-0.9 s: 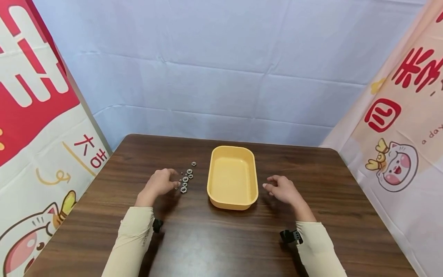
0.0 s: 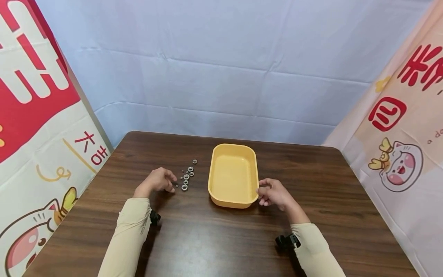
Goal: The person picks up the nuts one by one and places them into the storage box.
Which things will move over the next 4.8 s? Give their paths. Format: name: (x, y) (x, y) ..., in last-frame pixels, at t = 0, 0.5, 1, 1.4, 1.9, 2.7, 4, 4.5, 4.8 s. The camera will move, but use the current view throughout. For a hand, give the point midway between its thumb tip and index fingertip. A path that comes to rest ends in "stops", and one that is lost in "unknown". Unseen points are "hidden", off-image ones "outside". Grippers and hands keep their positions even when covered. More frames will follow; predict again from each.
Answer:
left hand: (180, 186) (181, 188) (183, 187) (183, 188) (182, 187) (183, 187) (197, 185) (205, 179) (211, 177)

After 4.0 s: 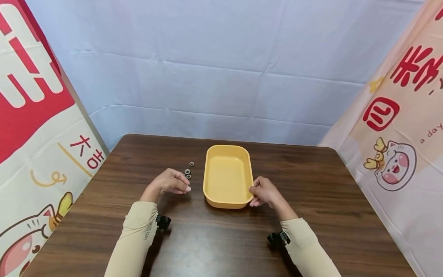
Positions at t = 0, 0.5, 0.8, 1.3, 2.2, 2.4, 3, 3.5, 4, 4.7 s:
left hand: (194, 187) (202, 181) (208, 179) (217, 176) (224, 180) (225, 179) (231, 173) (231, 176) (237, 175) (240, 178)

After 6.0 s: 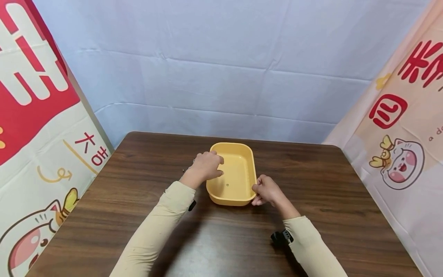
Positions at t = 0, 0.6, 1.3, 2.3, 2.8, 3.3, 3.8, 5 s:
large silver hex nut: (184, 187) (184, 187) (184, 187) (185, 187) (186, 186) (186, 188) (186, 188) (193, 180)
left hand: (229, 168) (217, 169) (205, 173) (189, 187) (191, 188) (191, 190) (190, 191) (199, 180)

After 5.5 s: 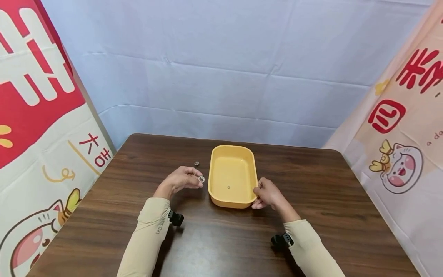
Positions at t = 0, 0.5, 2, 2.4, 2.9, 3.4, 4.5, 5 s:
large silver hex nut: (201, 179) (206, 177) (215, 178) hidden hidden hidden hidden (219, 186)
left hand: (207, 181) (211, 179) (222, 175) (226, 175) (230, 169) (234, 170) (234, 179) (238, 179)

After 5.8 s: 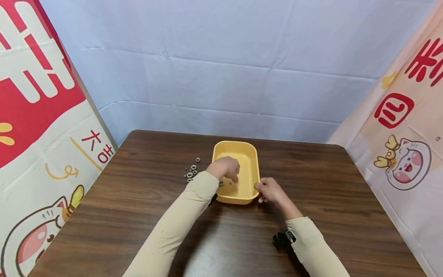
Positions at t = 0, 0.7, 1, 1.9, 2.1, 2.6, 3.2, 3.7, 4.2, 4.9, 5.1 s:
left hand: (239, 176) (239, 174) (239, 172) (219, 169) (216, 170) (208, 171) (202, 173) (193, 179) (193, 180) (195, 184) (195, 184)

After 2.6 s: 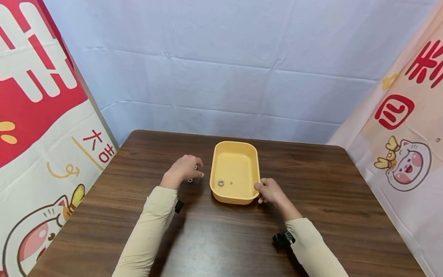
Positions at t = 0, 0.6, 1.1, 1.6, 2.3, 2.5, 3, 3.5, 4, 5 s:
medium silver hex nut: (190, 180) (190, 180) (190, 180) (190, 181) (191, 185) (191, 184) (191, 185) (191, 182) (190, 181) (203, 171)
left hand: (209, 171) (203, 173) (193, 179) (194, 180) (196, 184) (196, 184) (196, 184) (196, 181) (195, 179) (208, 171)

